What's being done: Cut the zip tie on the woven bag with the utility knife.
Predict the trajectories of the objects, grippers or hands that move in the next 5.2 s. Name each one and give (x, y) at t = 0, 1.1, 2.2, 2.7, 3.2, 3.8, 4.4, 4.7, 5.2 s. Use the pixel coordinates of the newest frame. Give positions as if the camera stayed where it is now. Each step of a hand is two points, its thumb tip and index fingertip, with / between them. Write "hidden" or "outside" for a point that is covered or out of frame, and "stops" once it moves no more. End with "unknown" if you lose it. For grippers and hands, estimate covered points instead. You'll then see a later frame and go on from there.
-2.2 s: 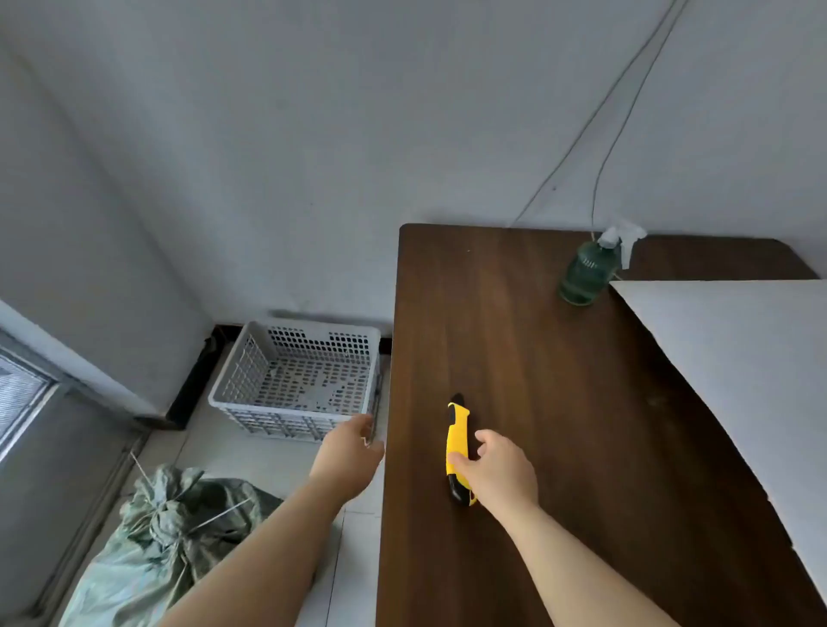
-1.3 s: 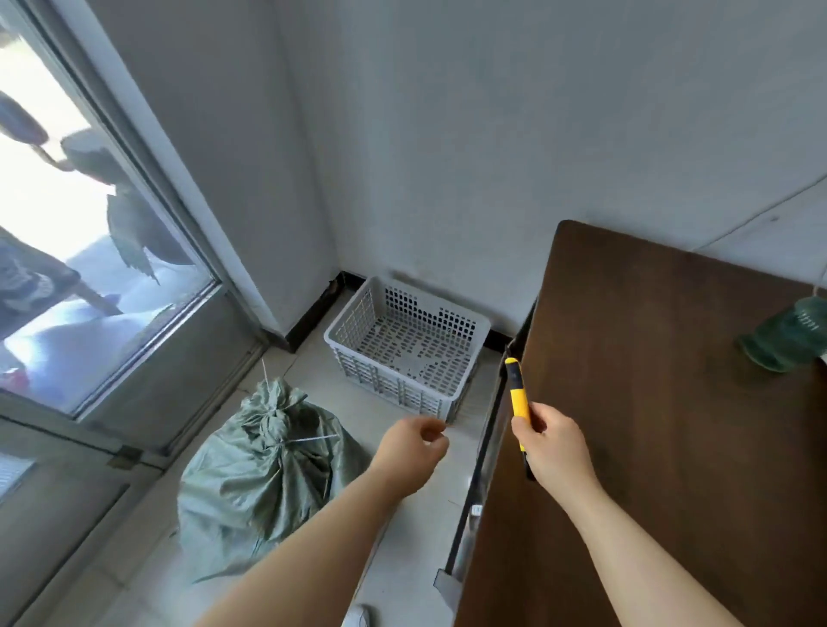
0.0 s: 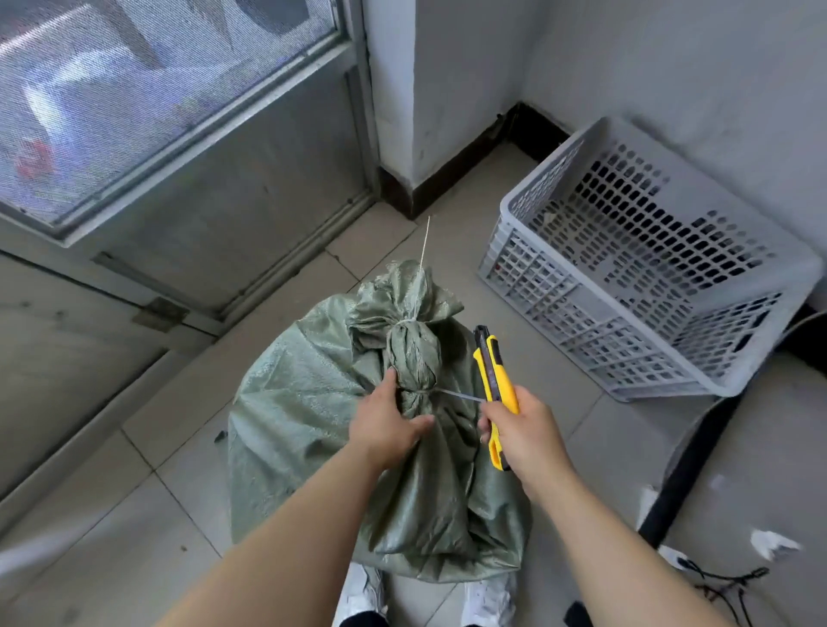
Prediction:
yellow and black utility knife: (496, 392) (528, 367) (517, 363) (511, 371) (512, 372) (512, 372) (503, 365) (512, 371) (505, 369)
green woven bag: (381, 433) (405, 416) (411, 418) (408, 427) stops
left hand: (432, 414)/(389, 369) (442, 330)/(430, 329) (450, 311)/(458, 331) (430, 325)/(435, 349) (431, 330)/(429, 354) (444, 336)/(443, 358) stops
right hand: (489, 409)/(487, 408) (532, 385)/(523, 344) (513, 379)/(528, 346) (515, 405)/(525, 361) (516, 383)/(521, 341) (511, 386)/(520, 350) (500, 377)/(511, 358) (506, 385)/(516, 360) (494, 377)/(509, 347)

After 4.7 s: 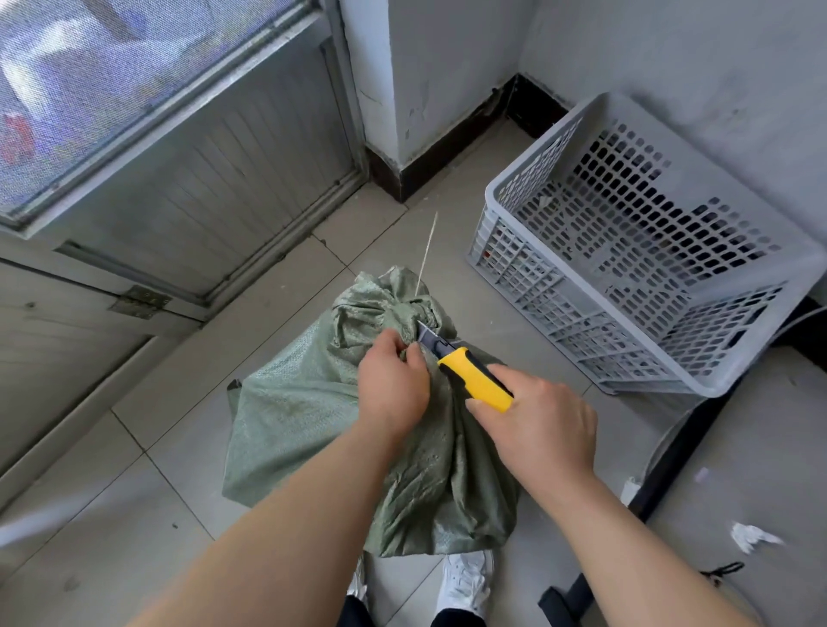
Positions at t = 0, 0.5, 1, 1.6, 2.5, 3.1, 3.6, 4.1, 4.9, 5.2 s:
yellow and black utility knife: (474, 376) (468, 373) (505, 253) (490, 325) (536, 320) (532, 314) (531, 324) (534, 325) (522, 311) (528, 324)
green woven bag: (375, 427) (377, 429) (386, 459) (406, 407) (418, 398) (430, 406) (434, 415) (429, 416) (431, 428) (426, 427)
left hand: (408, 340)/(403, 358) (410, 340)/(406, 359) (420, 421)/(419, 441) (434, 293)/(415, 310) (438, 273)/(419, 218) (462, 279)/(441, 248) (474, 283)/(443, 275) (474, 279)/(446, 258) (467, 303)/(466, 296) (453, 299)/(453, 289)
right hand: (466, 391)/(480, 364) (455, 382)/(475, 350) (502, 276)/(527, 303) (473, 346)/(485, 326) (523, 349)/(528, 322) (520, 336)/(542, 338) (522, 335)/(543, 297) (521, 339)/(542, 305) (509, 320)/(527, 298) (515, 334)/(533, 308)

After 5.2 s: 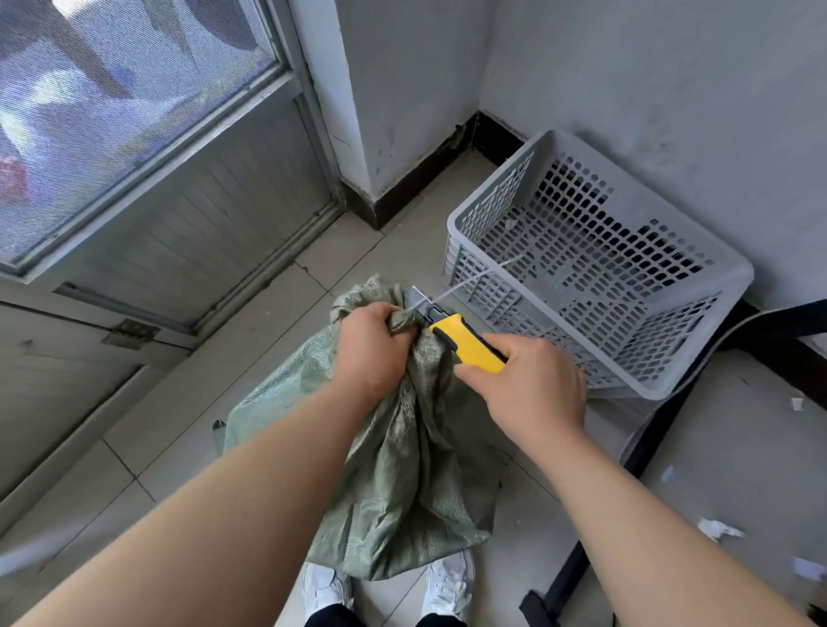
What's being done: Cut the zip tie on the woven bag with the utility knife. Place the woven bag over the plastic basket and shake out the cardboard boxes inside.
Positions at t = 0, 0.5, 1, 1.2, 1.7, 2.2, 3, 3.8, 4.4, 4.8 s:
yellow and black utility knife: (468, 344) (513, 317) (476, 374) (455, 382) (483, 396) (478, 415) (570, 370) (611, 368) (579, 354) (793, 345)
green woven bag: (388, 437) (378, 443) (380, 412) (374, 424) (369, 423) (370, 429) (427, 390) (462, 381) (451, 376) (517, 353)
left hand: (408, 324)/(408, 315) (343, 355)/(335, 348) (376, 301)/(336, 236) (378, 308)/(323, 255) (360, 380)/(301, 340) (330, 403)/(330, 401) (350, 338)/(367, 331) (387, 324)/(399, 319) (381, 310)/(391, 297) (452, 247)/(473, 161)
right hand: (455, 353)/(473, 330) (496, 329)/(521, 346) (427, 374)/(457, 387) (408, 398)/(438, 386) (439, 398)/(464, 398) (453, 422)/(462, 422) (549, 366)/(557, 381) (595, 373)/(596, 348) (539, 359)/(558, 349) (712, 336)/(755, 341)

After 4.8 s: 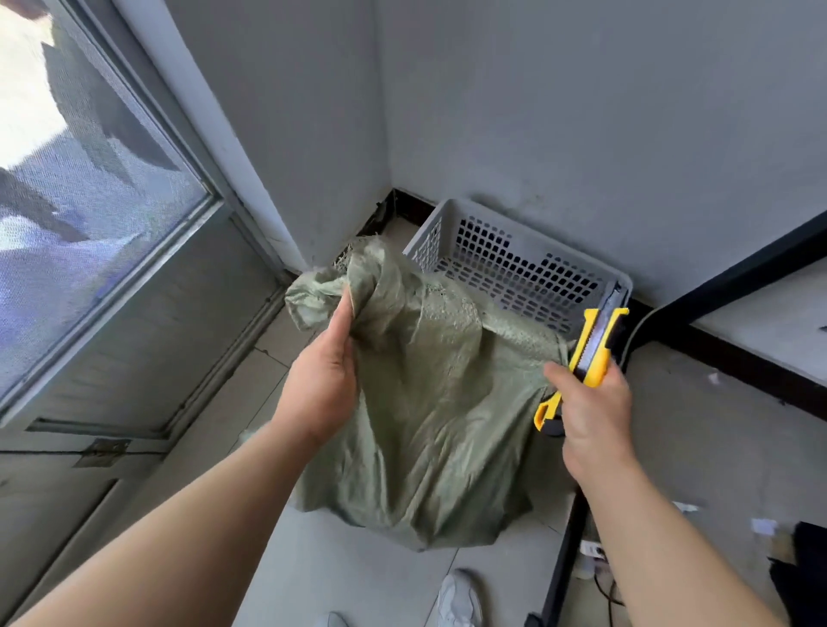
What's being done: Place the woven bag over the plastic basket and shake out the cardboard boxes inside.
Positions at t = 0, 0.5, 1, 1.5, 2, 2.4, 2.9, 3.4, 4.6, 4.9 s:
yellow and black utility knife: (588, 359) (656, 314) (592, 345) (581, 370) (530, 486) (501, 508) (528, 490) (628, 374) (695, 227) (678, 215)
green woven bag: (420, 403) (487, 353) (472, 381) (460, 398) (446, 406) (443, 406) (451, 405) (454, 398) (503, 310) (508, 294)
left hand: (348, 338)/(348, 278) (438, 281)/(465, 218) (434, 312)/(449, 285) (426, 321)/(423, 301) (378, 452)/(339, 403) (357, 463)/(341, 446) (351, 424)/(350, 426) (392, 290)/(390, 298) (474, 144)/(471, 148) (478, 144)/(480, 143)
right hand: (545, 362)/(563, 363) (619, 319)/(636, 308) (569, 349)/(577, 347) (566, 366)/(567, 374) (491, 483)/(517, 492) (466, 500)/(488, 511) (501, 489)/(510, 492) (583, 378)/(596, 376) (656, 237)/(667, 228) (645, 230)/(653, 218)

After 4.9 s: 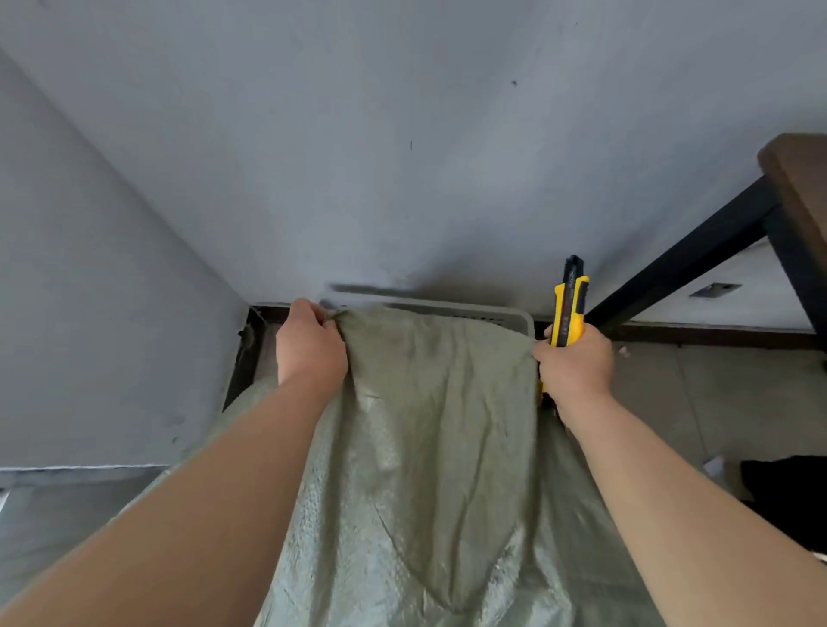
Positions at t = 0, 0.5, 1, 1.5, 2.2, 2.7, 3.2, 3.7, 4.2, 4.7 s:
yellow and black utility knife: (566, 323) (567, 316) (541, 374) (526, 399) (547, 353) (547, 420) (617, 348) (596, 326) (583, 365) (591, 355)
green woven bag: (433, 472) (436, 478) (439, 453) (418, 447) (405, 437) (404, 440) (429, 432) (417, 404) (414, 402) (412, 397)
left hand: (320, 318)/(322, 313) (388, 389)/(376, 340) (387, 309)/(380, 308) (370, 301)/(363, 298) (412, 468)/(399, 435) (378, 409)/(379, 406) (358, 333)/(361, 332) (343, 338)/(345, 334) (338, 362)/(344, 360) (324, 354)/(327, 359)
right hand: (540, 344)/(543, 332) (544, 334)/(547, 324) (500, 402)/(513, 385) (504, 429)/(517, 420) (514, 369)/(529, 367) (531, 462)/(538, 441) (568, 363)/(586, 360) (555, 350)/(568, 345) (541, 392)/(556, 383) (564, 373)/(566, 371)

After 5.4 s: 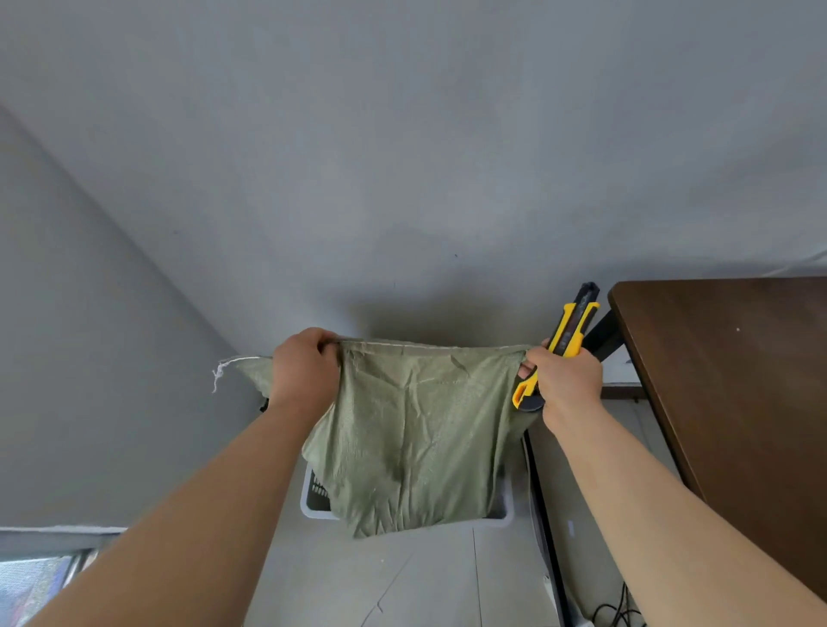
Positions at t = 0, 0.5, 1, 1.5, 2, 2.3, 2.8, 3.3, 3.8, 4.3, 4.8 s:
yellow and black utility knife: (562, 343) (543, 336) (557, 313) (554, 292) (568, 282) (561, 259) (561, 266) (577, 252) (589, 200) (582, 188) (599, 152)
green woven bag: (411, 433) (416, 436) (404, 408) (410, 394) (421, 388) (418, 386) (408, 396) (401, 388) (393, 386) (381, 388) (377, 374)
left hand: (324, 346)/(338, 343) (314, 355)/(325, 353) (311, 322)/(325, 322) (322, 298)/(334, 303) (321, 290)/(337, 289) (311, 279)/(329, 278) (298, 282)/(316, 281) (276, 278)/(299, 276) (265, 242)/(291, 234) (248, 210)/(278, 211) (249, 158)/(278, 169)
right hand: (530, 362)/(538, 352) (521, 351)/(523, 354) (529, 338)/(533, 334) (538, 310)/(546, 314) (545, 305)/(550, 304) (544, 292)/(547, 285) (541, 294)/(542, 287) (549, 288)/(551, 283) (554, 245)/(566, 232) (546, 228)/(565, 216) (552, 187)/(579, 179)

